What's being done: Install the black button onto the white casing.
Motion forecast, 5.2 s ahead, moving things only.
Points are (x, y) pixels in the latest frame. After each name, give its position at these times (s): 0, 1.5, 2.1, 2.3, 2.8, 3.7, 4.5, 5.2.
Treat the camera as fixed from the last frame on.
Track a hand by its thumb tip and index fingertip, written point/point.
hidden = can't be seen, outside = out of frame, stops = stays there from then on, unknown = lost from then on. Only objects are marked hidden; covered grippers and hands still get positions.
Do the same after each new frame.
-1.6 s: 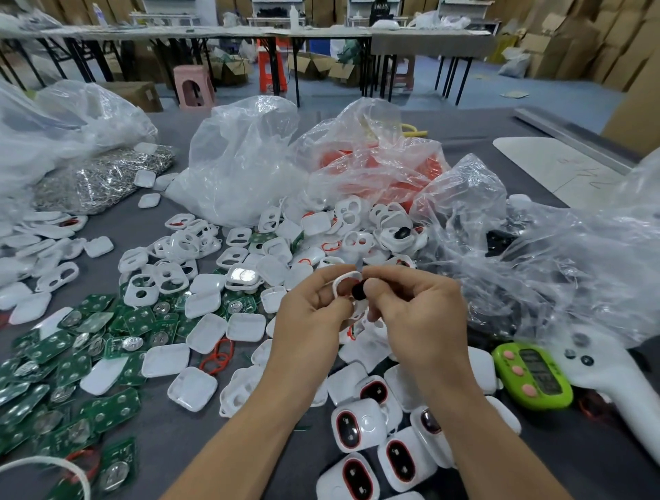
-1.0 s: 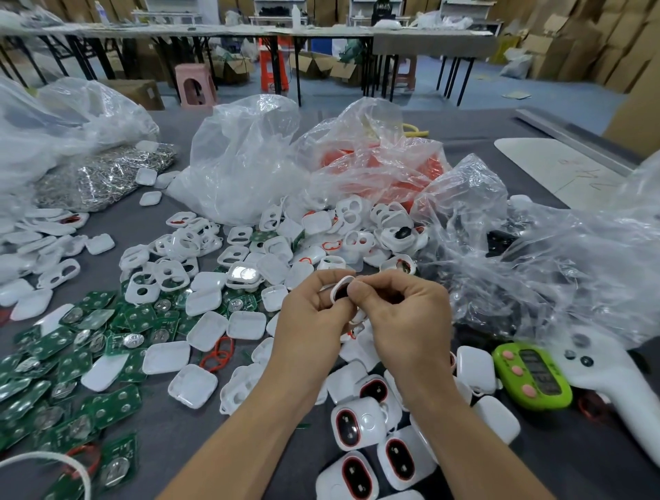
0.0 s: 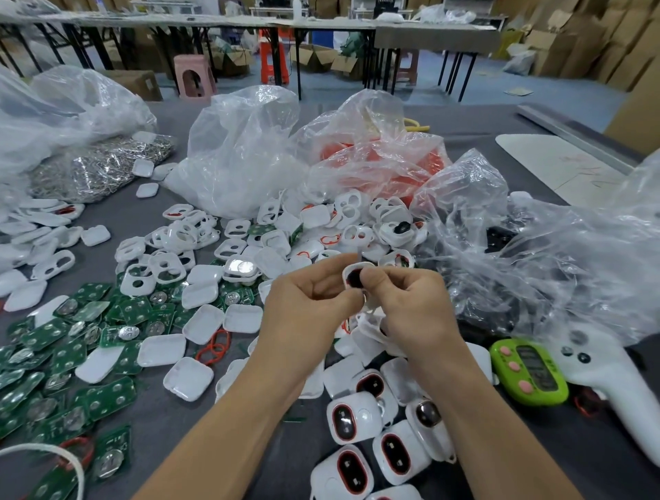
white front casing with loop: (359, 280) (292, 275) (299, 279) (305, 282) (309, 285) (349, 289) (347, 295) (349, 303)
black oval button: (356, 277) hidden hidden hidden hidden (347, 280) (346, 287) (348, 293)
small white round button: hidden hidden hidden hidden (402, 275) hidden (360, 300) hidden
left hand: (359, 297)/(364, 259) (295, 267)/(302, 265) (305, 272)/(308, 268) (312, 274)/(318, 270) (313, 277)/(319, 271) (348, 300)/(364, 275) (354, 315)/(368, 290) (353, 309)/(354, 270)
right hand: (360, 263)/(348, 273) (415, 280)/(403, 277) (405, 289)/(406, 293) (397, 290)/(402, 288) (402, 272)/(403, 275) (358, 308)/(360, 289) (356, 312)/(353, 288) (361, 300)/(361, 298)

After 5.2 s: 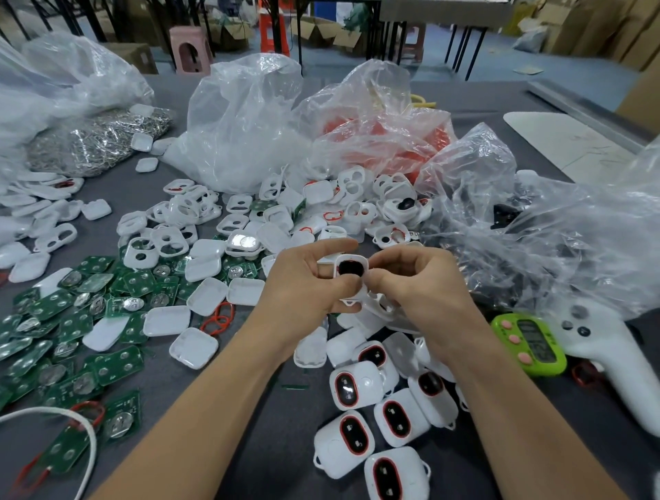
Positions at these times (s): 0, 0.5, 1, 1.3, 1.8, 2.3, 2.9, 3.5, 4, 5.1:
white front casing with loop: (352, 277) (350, 281) (355, 276) (352, 274) (356, 269) (361, 271) (338, 264) (340, 267) (352, 262) (314, 241)
black oval button: (351, 268) (350, 272) (355, 267) (351, 266) (355, 262) (361, 263) (344, 256) (341, 257) (349, 253) (308, 233)
small white round button: hidden hidden hidden hidden hidden hidden hidden (343, 278) hidden (319, 251)
left hand: (355, 284)/(357, 245) (347, 288)/(356, 247) (354, 300)/(361, 255) (351, 298)/(361, 256) (356, 299)/(370, 259) (354, 295)/(377, 261) (343, 255)/(354, 254) (342, 255)/(358, 257) (334, 250)/(359, 244) (302, 235)/(317, 223)
right hand: (364, 275)/(364, 272) (363, 279)/(361, 275) (370, 271)/(367, 267) (362, 271)/(363, 262) (353, 271)/(361, 264) (356, 273)/(359, 259) (345, 260)/(339, 264) (359, 259)/(355, 253) (353, 255)/(353, 252) (392, 244)/(386, 237)

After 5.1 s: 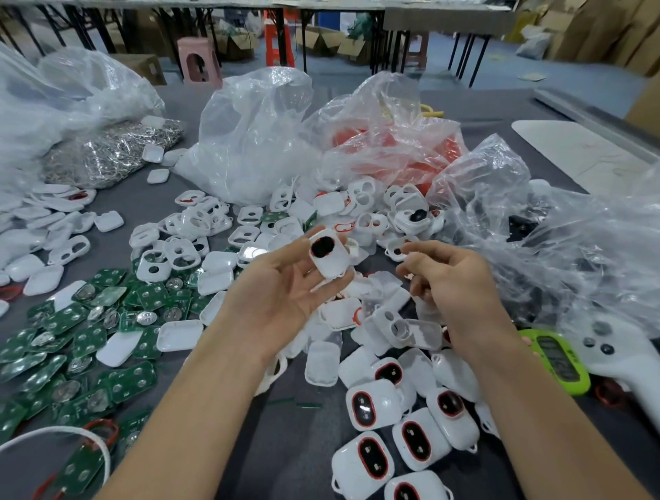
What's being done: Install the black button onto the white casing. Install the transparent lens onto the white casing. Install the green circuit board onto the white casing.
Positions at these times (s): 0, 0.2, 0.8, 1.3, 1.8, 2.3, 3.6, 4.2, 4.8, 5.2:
white front casing with loop: (329, 254) (296, 244) (297, 250) (335, 266) (350, 269) (353, 274) (262, 231) (215, 218) (220, 222) (228, 224)
black oval button: (323, 246) (289, 237) (290, 243) (329, 260) (344, 264) (346, 268) (258, 226) (209, 213) (214, 216) (221, 218)
small white round button: (333, 264) (301, 251) (302, 257) (342, 275) hidden hidden hidden hidden hidden hidden
transparent lens: hidden hidden (353, 250) (354, 246) (352, 268) (352, 273) (262, 231) (214, 218) (218, 221) (226, 223)
left hand: (317, 249)/(331, 235) (284, 237)/(300, 223) (284, 240)/(303, 228) (325, 264)/(337, 242) (350, 273)/(355, 243) (351, 278)/(361, 245) (255, 227)/(274, 212) (195, 214)/(223, 199) (208, 218)/(223, 203) (215, 218)/(231, 204)
right hand: (407, 257)/(401, 249) (386, 248)/(373, 243) (374, 245)/(370, 243) (367, 255)/(368, 259) (366, 258)/(368, 270) (355, 265)/(387, 268) (359, 246)/(348, 245) (273, 270)/(255, 274) (295, 280)/(291, 275) (299, 287)/(285, 282)

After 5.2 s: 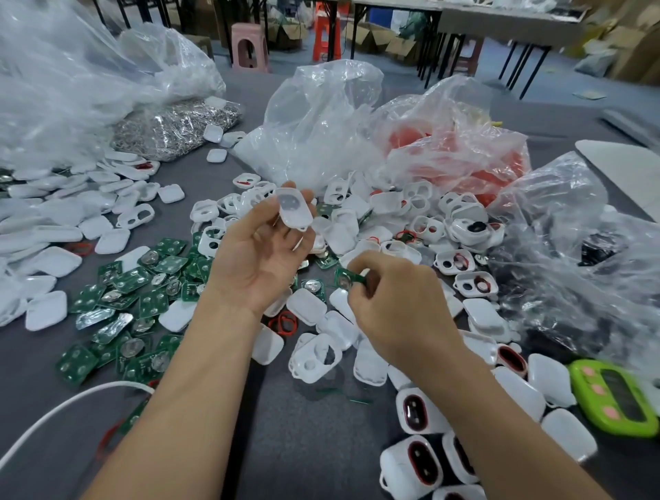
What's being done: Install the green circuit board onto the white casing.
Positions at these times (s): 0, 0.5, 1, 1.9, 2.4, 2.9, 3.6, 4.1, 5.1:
white front casing with loop: (294, 208) (266, 197) (265, 196) (284, 203) (302, 212) (305, 214) (391, 276) stops
black oval button: (289, 202) (261, 191) (261, 190) (280, 197) (299, 205) (302, 207) hidden hidden hidden
transparent lens: (293, 207) (265, 196) (265, 195) (283, 202) (302, 211) (305, 213) hidden hidden hidden
green circuit board: hidden hidden hidden hidden hidden (367, 259) (396, 274) stops
left hand: (284, 201)/(298, 189) (256, 191)/(273, 178) (253, 188)/(269, 176) (273, 194)/(287, 184) (291, 203)/(306, 190) (297, 204)/(313, 195) (386, 263)/(408, 253) (388, 267)/(408, 257) (389, 290)/(411, 259)
right hand: (356, 281)/(343, 274) (316, 282)/(317, 277) (336, 289)/(306, 291) (347, 301)/(333, 308) (346, 298)/(337, 308) (359, 263)/(354, 252) (403, 263)/(405, 257) (403, 267)/(396, 258) (400, 258)/(401, 252)

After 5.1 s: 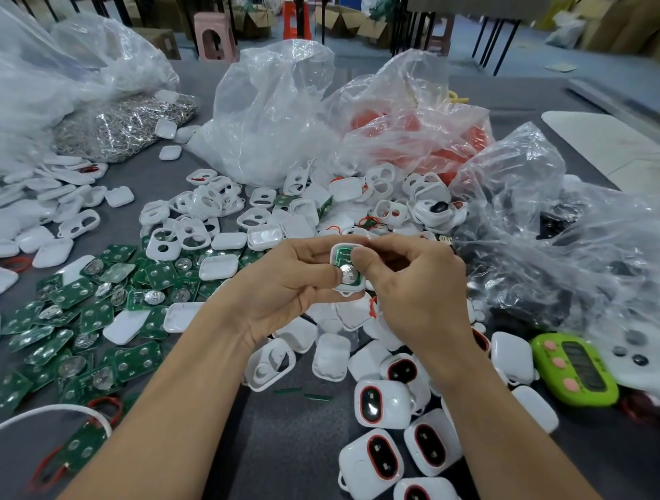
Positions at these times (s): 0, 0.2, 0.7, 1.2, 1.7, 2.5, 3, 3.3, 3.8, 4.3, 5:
left hand: (345, 282)/(367, 247) (347, 282)/(368, 249) (349, 279)/(367, 252) (353, 275)/(369, 248) (350, 286)/(373, 236) (341, 293)/(370, 243) (346, 293)/(371, 243) (344, 295)/(372, 242) (348, 293)/(373, 241) (349, 291)/(376, 242) (354, 276)/(382, 256)
right hand: (353, 247)/(355, 240) (351, 245)/(355, 241) (351, 246)/(353, 255) (362, 252)/(353, 243) (360, 248)/(367, 230) (353, 270)/(358, 254) (355, 270)/(358, 260) (353, 273)/(358, 260) (353, 270)/(360, 256) (383, 242)/(385, 226) (359, 252)/(358, 243)

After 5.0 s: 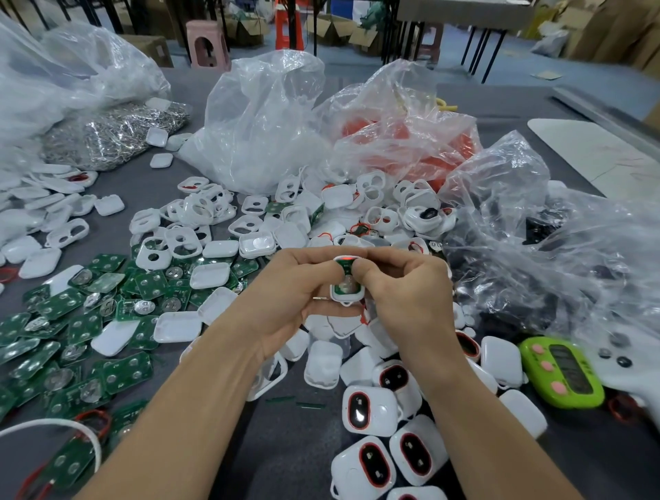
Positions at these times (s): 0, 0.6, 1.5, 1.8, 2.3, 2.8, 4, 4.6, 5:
white front casing with loop: (348, 279) (342, 274) (335, 275) (334, 275) (333, 274) (335, 273) (337, 249) (316, 239) (332, 248)
green circuit board: (348, 278) (342, 271) (335, 273) (335, 273) (334, 272) (336, 273) (337, 248) (315, 238) (332, 246)
white back cover: (344, 323) (344, 323) (344, 323) (344, 323) (344, 323) (344, 323) (344, 323) (345, 310) (371, 259)
left hand: (345, 282)/(371, 263) (337, 274)/(363, 255) (337, 266)/(356, 255) (338, 266)/(353, 256) (337, 264)/(354, 253) (340, 262)/(354, 253) (331, 250)/(352, 222) (306, 240)/(328, 215) (321, 249)/(344, 224)
right hand: (349, 258)/(348, 250) (343, 276)/(340, 250) (336, 280)/(334, 252) (335, 281)/(330, 250) (342, 278)/(336, 249) (343, 276)/(337, 250) (383, 240)/(380, 232) (344, 324)/(328, 296) (384, 254)/(368, 245)

